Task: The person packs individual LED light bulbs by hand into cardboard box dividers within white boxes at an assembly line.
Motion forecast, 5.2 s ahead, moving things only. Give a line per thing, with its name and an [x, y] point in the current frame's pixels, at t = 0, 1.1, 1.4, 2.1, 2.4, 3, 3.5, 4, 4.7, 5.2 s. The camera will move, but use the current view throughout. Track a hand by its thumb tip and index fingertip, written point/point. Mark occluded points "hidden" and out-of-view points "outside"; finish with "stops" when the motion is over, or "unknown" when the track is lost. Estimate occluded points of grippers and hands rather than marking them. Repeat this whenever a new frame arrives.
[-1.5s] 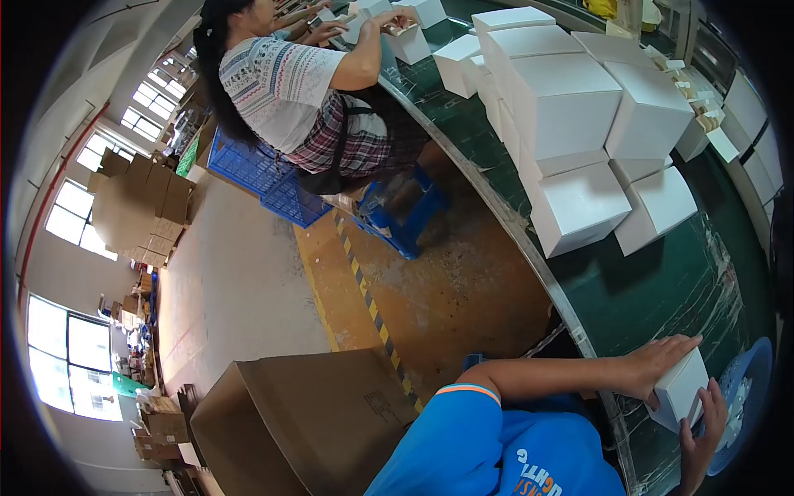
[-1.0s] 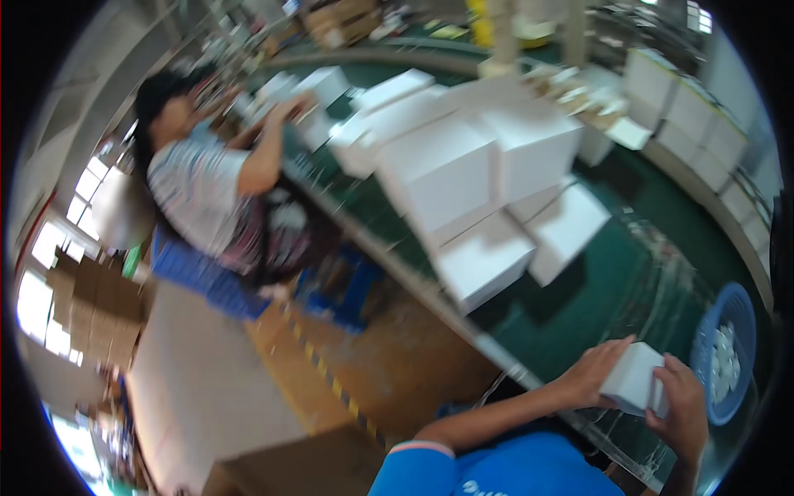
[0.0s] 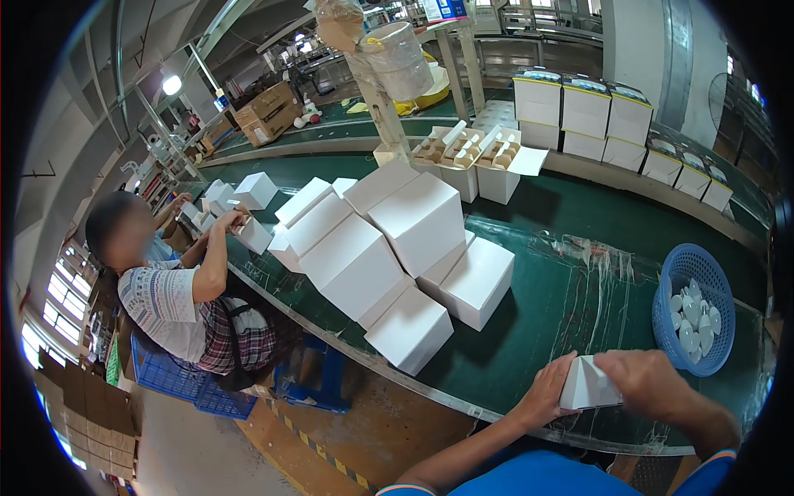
white cardboard box with six inner cartons: [589, 384] [598, 376] [604, 378] [603, 374] [607, 368] [606, 367] [624, 377] [632, 374] [615, 376] [608, 376]
left hand: [576, 409]/[570, 349] [567, 404]/[575, 342] [584, 399]/[597, 384] [574, 370]/[586, 352] [576, 382]/[587, 355] [577, 393]/[587, 345] [604, 480]/[615, 427] [603, 381]/[638, 362] [594, 425]/[619, 387] [584, 410]/[585, 332]
right hand: [614, 389]/[600, 359] [616, 401]/[605, 384] [616, 398]/[610, 391] [629, 383]/[624, 359] [625, 381]/[620, 351] [633, 370]/[630, 355] [619, 355]/[608, 318] [633, 400]/[655, 337] [645, 371]/[645, 362] [642, 371]/[642, 360]

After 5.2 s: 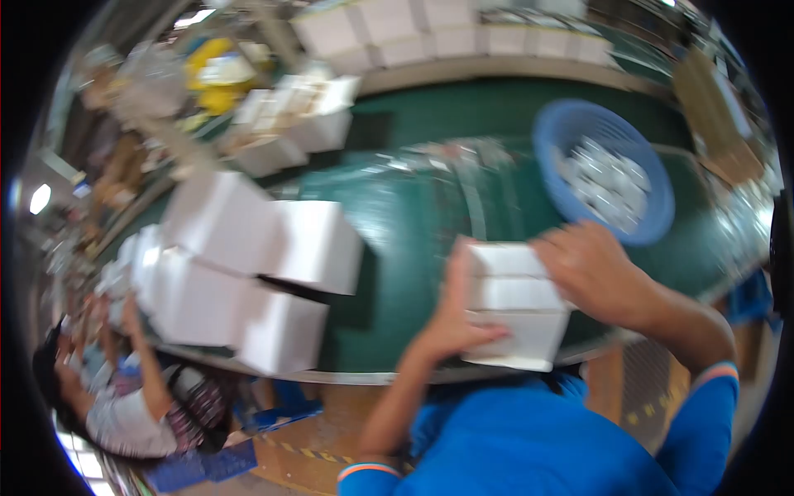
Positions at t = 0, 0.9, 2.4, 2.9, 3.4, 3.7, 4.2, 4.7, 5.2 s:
white cardboard box with six inner cartons: [512, 291] [526, 295] [525, 303] [525, 303] [522, 305] [522, 303] [527, 296] stops
left hand: [506, 337]/[466, 247] [511, 337]/[470, 264] [515, 342]/[473, 264] unknown
right hand: [554, 274]/[548, 260] [549, 272]/[537, 254] [536, 284]/[533, 273] [531, 293]/[524, 269] [518, 290]/[508, 277] [516, 291]/[514, 279] [514, 302]/[513, 291] [583, 311]/[577, 306] [578, 305]/[578, 292]

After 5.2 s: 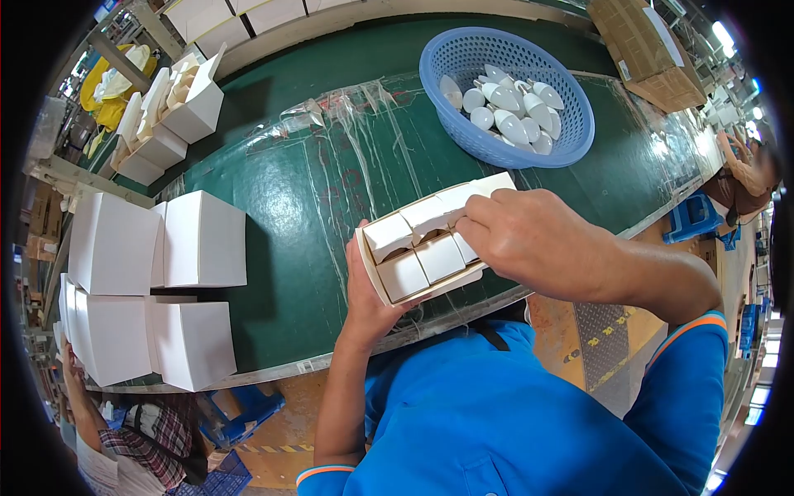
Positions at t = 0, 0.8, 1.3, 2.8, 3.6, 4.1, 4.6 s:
white cardboard box with six inner cartons: [431, 246] [431, 245] [428, 247] [431, 264] [450, 266] [448, 273] [447, 266]
left hand: [430, 297]/[367, 235] [434, 294]/[368, 224] [433, 296]/[371, 221] [397, 349]/[326, 256] [426, 261]/[469, 227] [430, 294]/[441, 255] [436, 291]/[448, 243]
right hand: [489, 247]/[485, 232] [451, 275]/[438, 258] [441, 271]/[427, 255] [494, 264]/[490, 258] [500, 230]/[464, 211] [484, 241]/[480, 233] [469, 222]/[464, 217]

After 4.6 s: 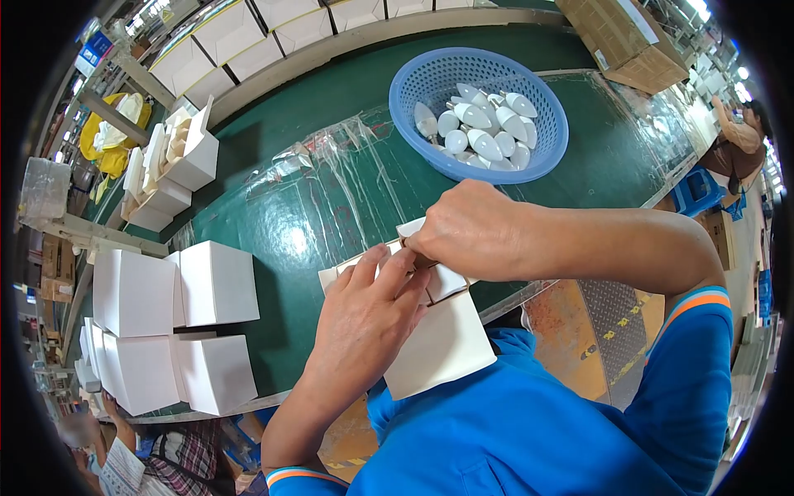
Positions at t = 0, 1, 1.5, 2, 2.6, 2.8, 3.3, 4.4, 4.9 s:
white cardboard box with six inner cartons: [424, 291] [411, 297] [412, 293] [414, 291] [407, 302] [406, 297] [408, 299] [413, 297] [406, 303]
left hand: [416, 314]/[421, 271] [395, 280]/[389, 239] [394, 275]/[402, 249] [389, 282]/[400, 239] [373, 249]/[382, 235] [370, 239]/[373, 242] [359, 238]/[371, 226] [379, 291]/[363, 222] [351, 278]/[348, 236]
right hand: [441, 250]/[438, 244] [443, 262]/[442, 259] [450, 258]/[449, 257] [504, 124]/[491, 93] [410, 285]/[411, 281] [413, 270]/[413, 265] [404, 269]/[403, 266] [421, 244]/[400, 219] [425, 261]/[406, 255]

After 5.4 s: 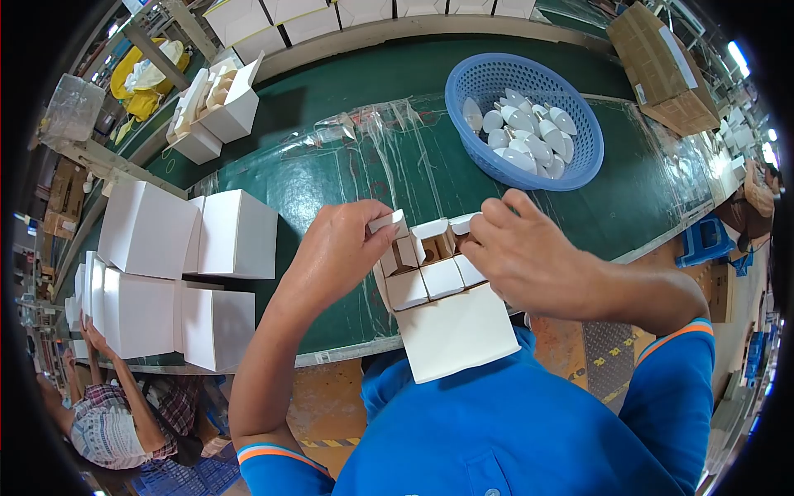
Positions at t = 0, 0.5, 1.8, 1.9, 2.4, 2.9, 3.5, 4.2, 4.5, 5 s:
white cardboard box with six inner cartons: [443, 277] [442, 277] [450, 283] [447, 284] [454, 282] [457, 282] [457, 265] [441, 259] stops
white LED candle bulb: hidden hidden hidden hidden hidden hidden [480, 166] [486, 108] stops
left hand: [389, 228]/[384, 228] [383, 228]/[380, 226] [380, 221]/[384, 226] [379, 226]/[387, 225] [421, 317]/[393, 238] [433, 308]/[406, 232] [429, 302]/[399, 221] [439, 277]/[439, 242] [431, 263]/[430, 242] [433, 254]/[436, 239]
right hand: [493, 261]/[494, 257] [491, 256]/[494, 253] [411, 273]/[409, 264] [405, 274]/[406, 268] [412, 269]/[411, 266] [426, 265]/[424, 264] [501, 173]/[478, 149] [482, 260]/[473, 240] [474, 246]/[458, 230] [490, 254]/[473, 241]

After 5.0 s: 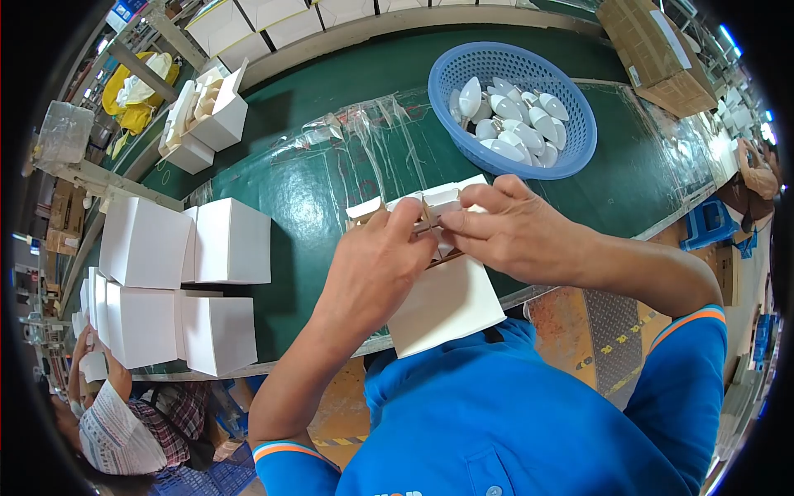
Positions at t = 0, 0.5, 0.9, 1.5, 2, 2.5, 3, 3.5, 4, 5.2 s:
white cardboard box with six inner cartons: [428, 258] [439, 256] [442, 256] [441, 254] [440, 258] [440, 259] [444, 254] [440, 263] [443, 261] [444, 268]
white LED candle bulb: hidden hidden hidden hidden hidden hidden [543, 111] [477, 84] stops
left hand: [418, 252]/[421, 236] [438, 260]/[451, 242] [428, 259]/[432, 246] [431, 235]/[434, 226] [433, 238]/[435, 227] [428, 232]/[435, 228] [430, 244]/[439, 224] [411, 247]/[411, 236] [410, 273]/[423, 253] [403, 287]/[409, 256]
right hand: [477, 248]/[460, 236] [487, 242]/[489, 236] [470, 244]/[477, 240] [471, 237]/[479, 237] [473, 241]/[478, 241] [469, 244]/[478, 244] [553, 131]/[555, 124] [465, 264]/[458, 258] [465, 253]/[469, 245] [437, 260]/[445, 255]

